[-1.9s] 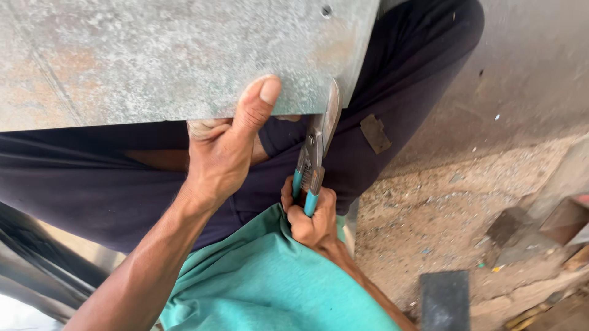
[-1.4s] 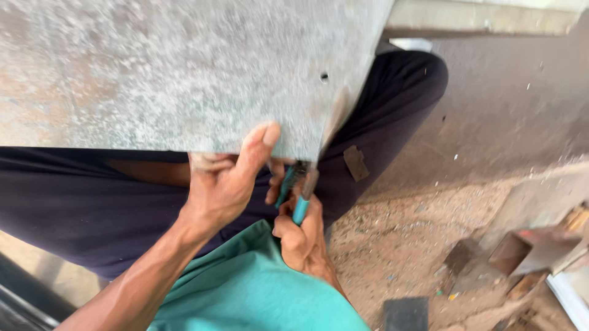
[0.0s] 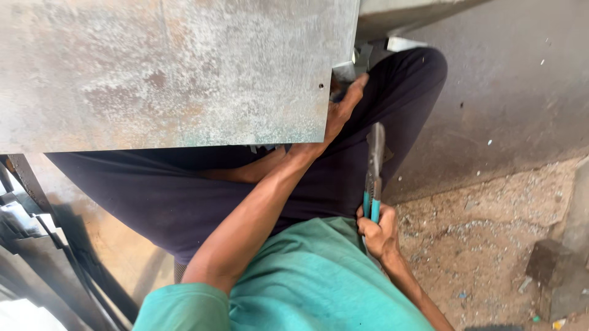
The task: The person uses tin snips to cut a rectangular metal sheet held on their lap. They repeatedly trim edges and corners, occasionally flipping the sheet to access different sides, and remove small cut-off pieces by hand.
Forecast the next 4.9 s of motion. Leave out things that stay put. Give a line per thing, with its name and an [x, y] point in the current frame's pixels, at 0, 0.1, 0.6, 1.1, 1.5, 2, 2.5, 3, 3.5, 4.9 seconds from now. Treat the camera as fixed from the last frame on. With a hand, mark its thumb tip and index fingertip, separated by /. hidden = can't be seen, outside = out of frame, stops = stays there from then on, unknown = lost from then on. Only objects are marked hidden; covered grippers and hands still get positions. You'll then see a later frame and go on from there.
large galvanized metal sheet: [170, 72] [170, 71] [173, 72] [153, 66] [173, 33] [194, 38] [193, 62] [112, 101] [75, 103] [113, 69]
tin snips with teal handles: [374, 170] [370, 173] [377, 174] [394, 199] [344, 143] [344, 125] [330, 162] [259, 180] [209, 175] [281, 144]
left hand: [344, 89]/[339, 66] [344, 90]/[336, 70] [303, 103]/[291, 83] [290, 151]/[281, 118] [317, 87]/[316, 82] [334, 89]/[331, 76] [312, 95]/[315, 97] [118, 184]/[100, 157] [105, 199]/[76, 163] [183, 89]/[194, 86]
right hand: [361, 222]/[358, 220] [360, 224]/[357, 221] [364, 225]/[362, 224] [370, 227]/[367, 218] [321, 202]/[304, 167] [314, 187]/[305, 165] [320, 218]/[312, 212] [294, 216]/[273, 197] [237, 209]/[229, 194] [276, 206]/[263, 184]

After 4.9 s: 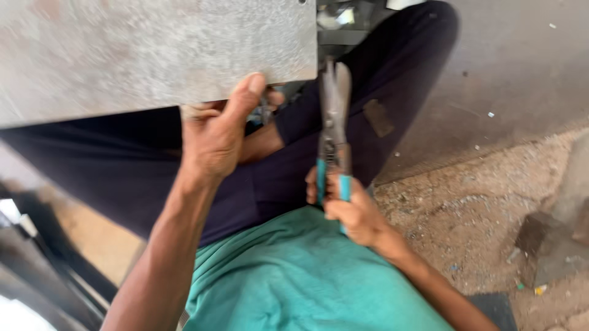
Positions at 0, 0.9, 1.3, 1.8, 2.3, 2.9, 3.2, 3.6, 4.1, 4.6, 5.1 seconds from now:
large galvanized metal sheet: [156, 51] [168, 37] [171, 33] [180, 50] [157, 52] [147, 59] [160, 50] [133, 32] [93, 106] [132, 128] [115, 159]
tin snips with teal handles: [333, 138] [383, 162] [378, 139] [306, 108] [325, 105] [334, 109] [353, 137] [308, 71] [267, 169] [261, 146] [259, 156]
small metal offcut strip: [266, 109] [328, 96] hidden hidden hidden hidden hidden hidden hidden hidden hidden
left hand: [254, 81]/[263, 76] [306, 118]/[301, 91] [63, 97]/[66, 95] [184, 80]/[207, 73] [237, 60]/[238, 51] [280, 33]/[280, 33] [305, 57]/[295, 87] outside [73, 173]/[77, 156] [139, 184]/[166, 167] [117, 207]/[129, 187]
right hand: [330, 205]/[312, 181] [384, 204]/[379, 198] [366, 180]/[355, 173] [339, 162]/[320, 146] [327, 169]/[311, 147] [333, 154]/[343, 138] [363, 178]/[360, 171] [316, 157]/[309, 151] [300, 210]/[277, 200] [311, 186]/[287, 171] [308, 186]/[290, 175]

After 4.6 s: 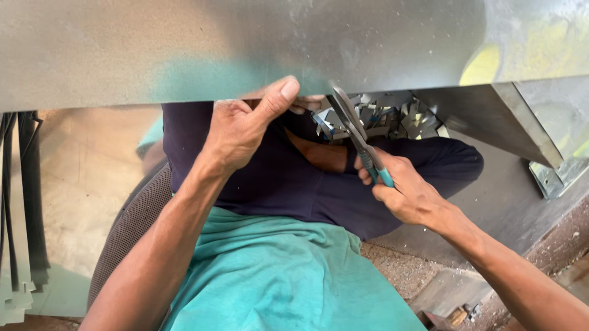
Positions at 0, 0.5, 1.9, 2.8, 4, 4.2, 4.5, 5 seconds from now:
large galvanized metal sheet: [285, 48] [267, 59] outside outside [253, 2] [248, 12] [246, 15] [240, 17]
tin snips with teal handles: [359, 138] [353, 144] [344, 136] [347, 136] [353, 126] [359, 112] [368, 114] [381, 131]
left hand: [291, 96]/[297, 98] [281, 100]/[288, 91] outside/[293, 8] [245, 23]/[261, 28] [275, 61]/[290, 66] [282, 54]/[294, 59] [286, 63]/[293, 57] [342, 87]/[339, 74]
right hand: [379, 192]/[361, 169] [380, 190]/[365, 174] [350, 184]/[344, 170] [353, 184]/[346, 169] [379, 183]/[350, 153] [387, 171]/[367, 150] [397, 166]/[385, 153] [366, 191]/[346, 162]

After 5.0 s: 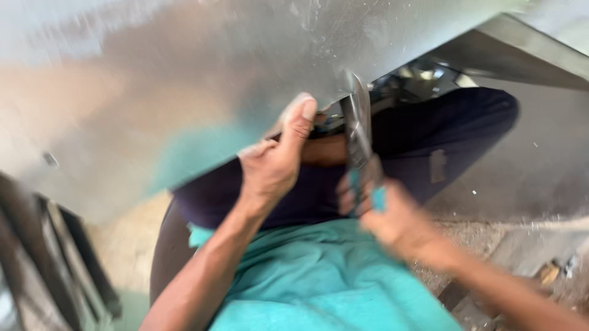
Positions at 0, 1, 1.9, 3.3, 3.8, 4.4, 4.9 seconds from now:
large galvanized metal sheet: [193, 74] [180, 52] outside hidden outside outside outside
tin snips with teal handles: [360, 147] [384, 188] [374, 222] stops
small brown notched metal template: [438, 165] [438, 165] [438, 165] [438, 165] [438, 165] [405, 177] [458, 110]
left hand: [306, 115]/[303, 100] [358, 80]/[350, 73] [50, 174]/[76, 165] outside unknown
right hand: [356, 214]/[334, 184] [393, 221]/[398, 218] [383, 154]/[371, 126] [398, 17]/[367, 56] outside/[400, 10] [439, 202]/[461, 191] [502, 151]/[522, 139]

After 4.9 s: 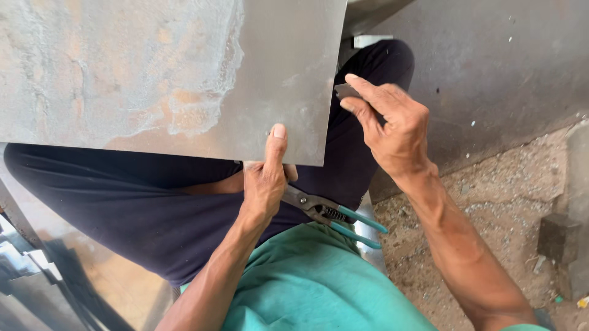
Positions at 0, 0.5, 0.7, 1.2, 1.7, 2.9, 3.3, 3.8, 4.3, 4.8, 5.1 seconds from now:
large galvanized metal sheet: [170, 75] [158, 80] [152, 67] [171, 75] [189, 83] [270, 50] [252, 54] [158, 101] [136, 110] [144, 102] [138, 99]
tin snips with teal handles: [324, 211] [324, 211] [324, 211] [324, 211] [324, 211] [370, 140] [350, 185] [289, 174] [251, 170] [240, 167] [236, 161]
small brown notched metal template: [347, 91] [346, 86] [346, 84] [345, 79] [343, 136] stops
small metal offcut strip: hidden hidden hidden hidden hidden hidden hidden hidden [160, 181] [167, 176] [171, 168]
left hand: [281, 128]/[295, 149] [284, 126]/[297, 143] [283, 124]/[293, 134] [286, 131]/[296, 149] [244, 133]/[247, 140] [355, 87]/[358, 85] [351, 97]/[347, 83] [161, 175]/[166, 172] [156, 185]/[165, 182] [173, 183]/[180, 190] [180, 182]/[185, 184]
right hand: [358, 116]/[362, 101] [350, 106]/[340, 100] [339, 142]/[326, 133] [356, 93]/[353, 89] [357, 223]/[354, 191] [375, 179]/[359, 172] [357, 224]/[349, 215] [320, 212]/[307, 203] [278, 203]/[262, 194] [258, 194]/[260, 192] [253, 190]/[252, 186]

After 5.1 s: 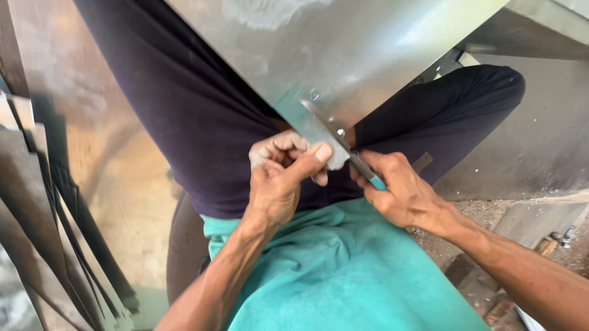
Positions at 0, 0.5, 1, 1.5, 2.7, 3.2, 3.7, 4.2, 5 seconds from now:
large galvanized metal sheet: [336, 46] [321, 48] [341, 50] [235, 65] outside [370, 8] [339, 9] [298, 32] outside
tin snips with teal handles: [350, 152] [342, 155] [384, 171] [298, 134] [393, 133] [386, 132] [394, 126] [347, 129] [366, 188]
small metal offcut strip: [318, 136] [272, 136] hidden hidden hidden hidden hidden hidden hidden
left hand: [322, 157]/[322, 160] [287, 152]/[278, 134] [339, 136]/[336, 152] [173, 158]/[174, 132] [422, 68]/[418, 64] [417, 71]/[413, 68] [404, 80]/[396, 80] [300, 90]/[299, 88] [332, 101]/[326, 72]
right hand: [369, 194]/[362, 187] [371, 193]/[366, 186] [389, 209]/[380, 208] [340, 177]/[316, 158] [369, 185]/[355, 147] [362, 168]/[352, 152] [356, 150]/[353, 144] [366, 169]/[355, 161] [375, 228]/[391, 230]

